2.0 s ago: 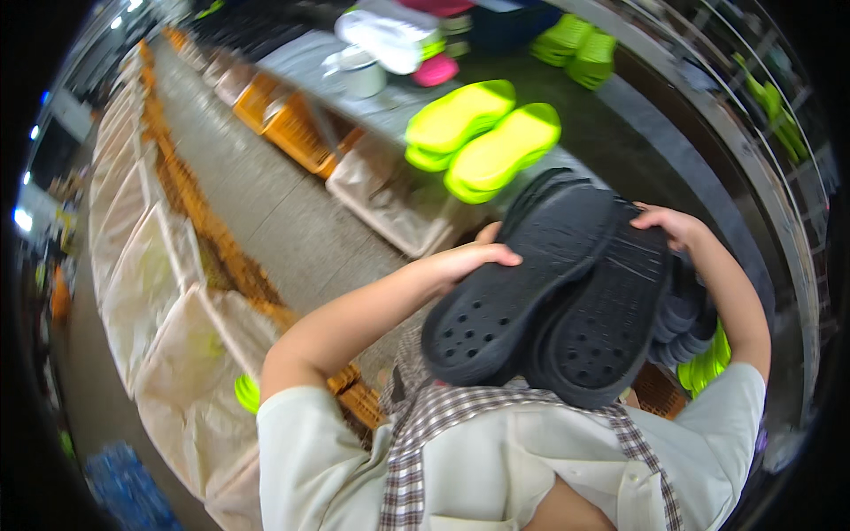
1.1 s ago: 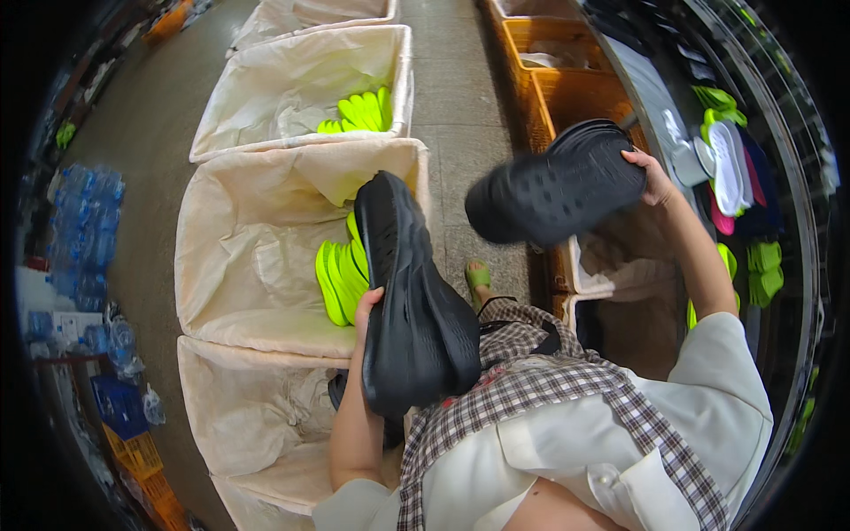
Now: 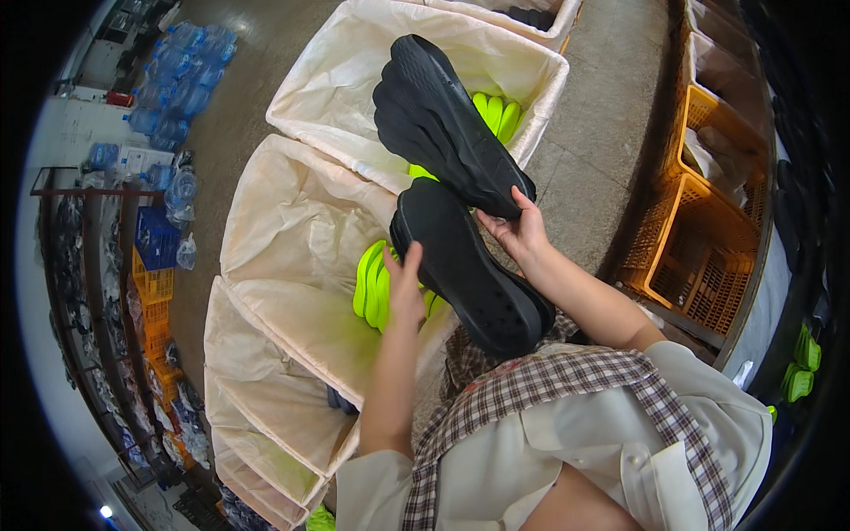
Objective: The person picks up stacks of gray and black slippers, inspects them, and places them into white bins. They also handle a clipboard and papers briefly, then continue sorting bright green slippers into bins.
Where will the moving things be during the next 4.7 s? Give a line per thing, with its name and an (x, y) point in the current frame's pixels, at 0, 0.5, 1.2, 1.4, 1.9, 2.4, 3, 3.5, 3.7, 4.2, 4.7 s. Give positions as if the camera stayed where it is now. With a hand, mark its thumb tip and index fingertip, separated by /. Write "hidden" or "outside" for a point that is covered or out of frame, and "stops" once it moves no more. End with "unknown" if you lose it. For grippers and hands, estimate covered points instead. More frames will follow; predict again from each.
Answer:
stack of black slipper soles: (467, 269) (460, 273) (463, 178) (494, 44) outside outside outside hidden hidden hidden hidden
stack of black slipper soles: (448, 126) (445, 133) (643, 71) (672, 63) (672, 1) outside outside hidden hidden hidden hidden
left hand: (415, 244)/(391, 247) (406, 218)/(412, 206) (379, 188)/(393, 175) (443, 85)/(456, 80) outside outside outside unknown
right hand: (512, 187)/(496, 189) (507, 190)/(492, 192) (691, 150)/(675, 143) (708, 136)/(692, 130) (709, 51)/(694, 50) (712, 7)/(705, 8) outside unknown

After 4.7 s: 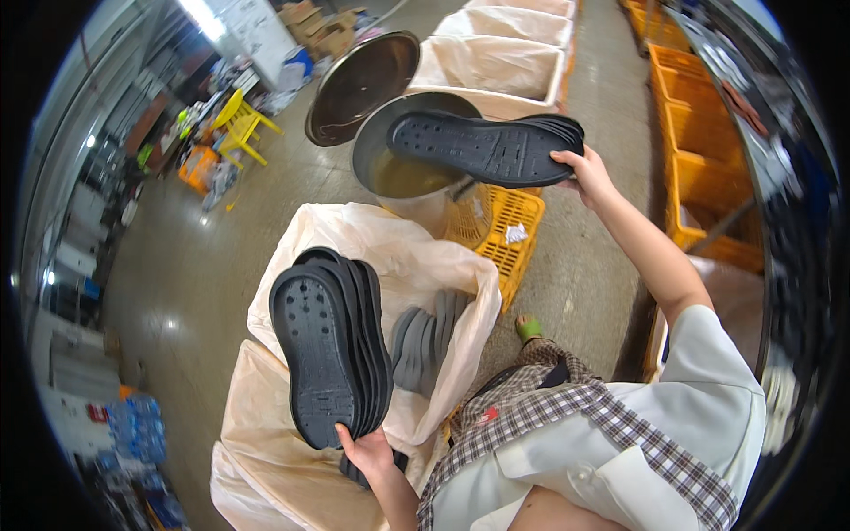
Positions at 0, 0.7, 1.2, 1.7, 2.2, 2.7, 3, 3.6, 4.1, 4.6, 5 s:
stack of black slipper soles: (329, 345) (354, 352) (356, 370) (341, 347) (337, 322) (332, 269) (358, 184) (410, 170) (423, 171) (421, 174) (404, 156)
stack of black slipper soles: (489, 149) (437, 167) (437, 174) (424, 132) (436, 93) (497, 82) (570, 104) (643, 279) (636, 312) (630, 310) (627, 293)
left hand: (335, 427)/(342, 404) (382, 420)/(383, 406) (386, 432)/(386, 420) (363, 413)/(368, 398) (351, 397)/(359, 377) (323, 342)/(328, 330) (324, 222)/(320, 226) (390, 168)/(369, 156) (410, 181)/(396, 168) (412, 187)/(400, 173) (377, 170)/(357, 150)
right hand: (556, 155)/(557, 150) (429, 143)/(418, 138) (425, 161)/(412, 159) (425, 113)/(410, 114) (456, 75)/(436, 72) (526, 54)/(528, 41) (630, 107)/(629, 113) (666, 303)/(663, 313) (654, 337)/(651, 348) (650, 337)/(646, 348) (647, 313)/(644, 327)

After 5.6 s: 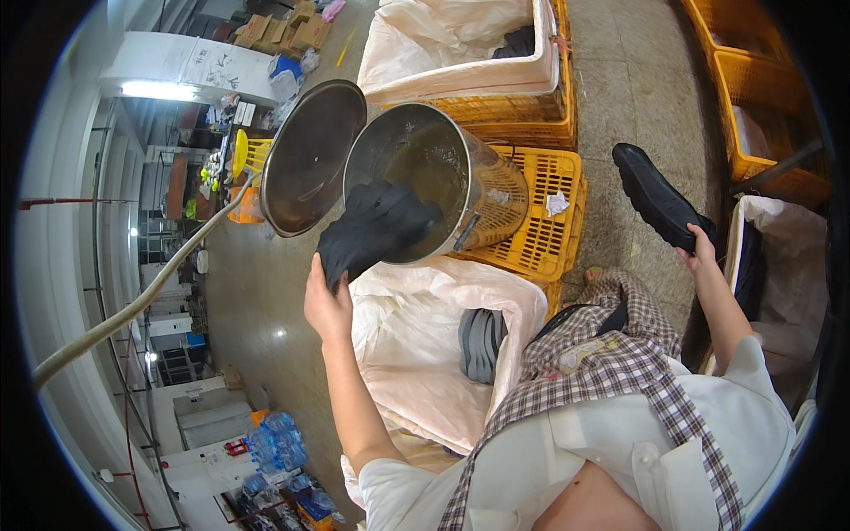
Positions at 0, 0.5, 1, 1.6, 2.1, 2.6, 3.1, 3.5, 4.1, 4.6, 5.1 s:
stack of black slipper soles: (372, 228) (350, 256) (385, 452) outside outside outside outside outside outside outside outside
stack of black slipper soles: (660, 199) (645, 191) (493, 262) (379, 488) outside outside outside outside outside outside outside
left hand: (343, 274)/(315, 257) (332, 311)/(336, 306) (418, 482)/(421, 468) outside outside outside outside outside outside outside outside
right hand: (690, 223)/(692, 233) (690, 224)/(687, 225) (613, 278)/(602, 267) (379, 470)/(384, 473) outside outside outside outside outside outside outside

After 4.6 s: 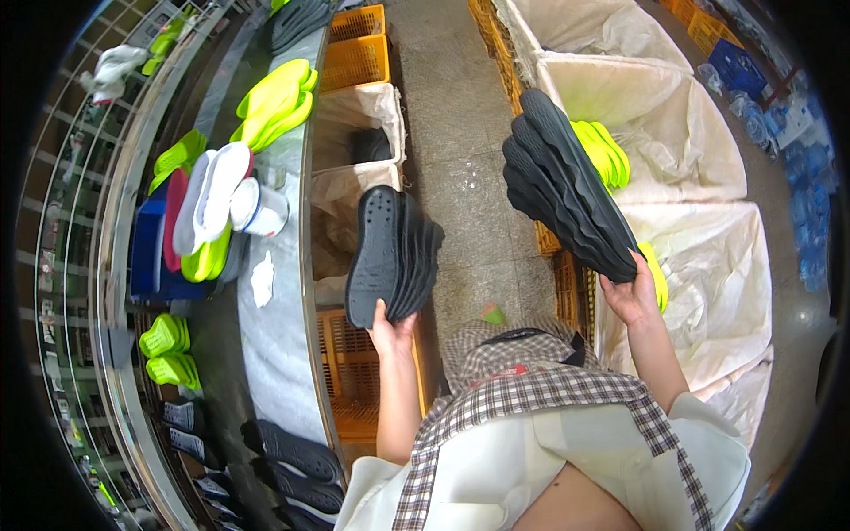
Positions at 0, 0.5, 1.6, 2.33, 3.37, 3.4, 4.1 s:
stack of black slipper soles: (392, 255) (343, 125) (369, 136) (368, 121) stops
stack of black slipper soles: (566, 183) (480, 47) (478, 94) (454, 85) (414, 73) (413, 72) (329, 130)
left hand: (378, 298)/(383, 295) (333, 158)/(318, 176) (362, 124)/(352, 122) (385, 144)/(371, 139) (425, 115)/(424, 122) (425, 114)/(423, 122) (334, 152)/(319, 159)
right hand: (629, 249)/(617, 247) (532, 83)/(532, 91) (521, 102)/(527, 112) (498, 99)/(509, 108) (432, 111)/(441, 116) (431, 111)/(440, 116) (407, 123)/(406, 116)

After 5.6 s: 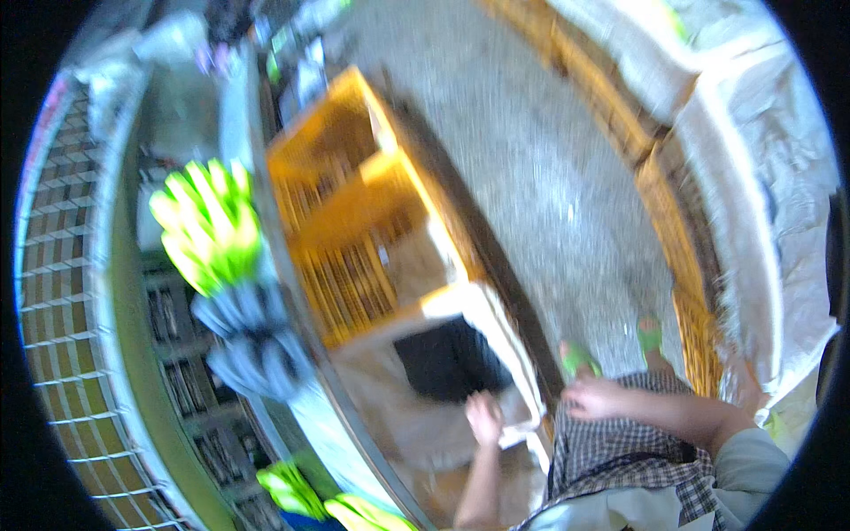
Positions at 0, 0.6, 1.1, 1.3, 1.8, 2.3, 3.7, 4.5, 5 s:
small white printed notepad: hidden hidden (314, 70) (314, 70) (314, 70) (314, 70) (317, 36) (330, 26) (328, 25)
left hand: (499, 407)/(490, 392) (513, 279)/(506, 263) (453, 133)/(450, 128) (414, 96)/(415, 97) (360, 62)/(362, 64) (336, 54)/(335, 61) (342, 59)/(335, 73) stops
right hand: (567, 413)/(567, 399) (558, 263)/(555, 248) (513, 56)/(516, 57) outside outside (336, 1)/(341, 4) (323, 33)/(327, 33) (336, 23)/(339, 22) (335, 22)/(337, 21)

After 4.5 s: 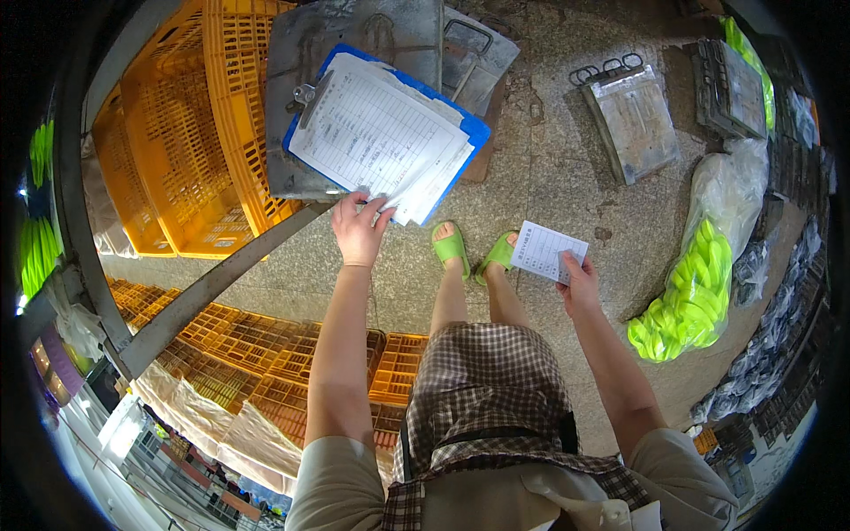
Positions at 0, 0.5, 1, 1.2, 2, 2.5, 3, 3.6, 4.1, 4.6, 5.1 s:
small white printed notepad: (549, 252) (548, 256) (546, 264) (545, 267) (536, 269) (523, 268) (522, 257) (391, 165) (396, 175) stops
white paper form sheet: (377, 139) (379, 138) (379, 137) (380, 136) (274, 110) (279, 105) (384, 125) stops
left hand: (390, 213)/(381, 201) (392, 214)/(385, 202) (391, 212)/(384, 201) (387, 211)/(381, 201) (225, 183)/(234, 176) (223, 181)/(232, 170) (351, 214)/(362, 208) (438, 362)/(428, 344) (477, 463)/(476, 435) (412, 439)/(417, 437) (333, 434)/(341, 431)
right hand: (566, 252)/(567, 253) (567, 256)/(568, 257) (565, 264)/(566, 265) (565, 266)/(565, 266) (557, 267)/(555, 266) (544, 268)/(542, 261) (547, 259)/(543, 247) (421, 201)/(427, 186) (585, 401)/(585, 368) (508, 386)/(507, 385) (305, 385)/(331, 378)

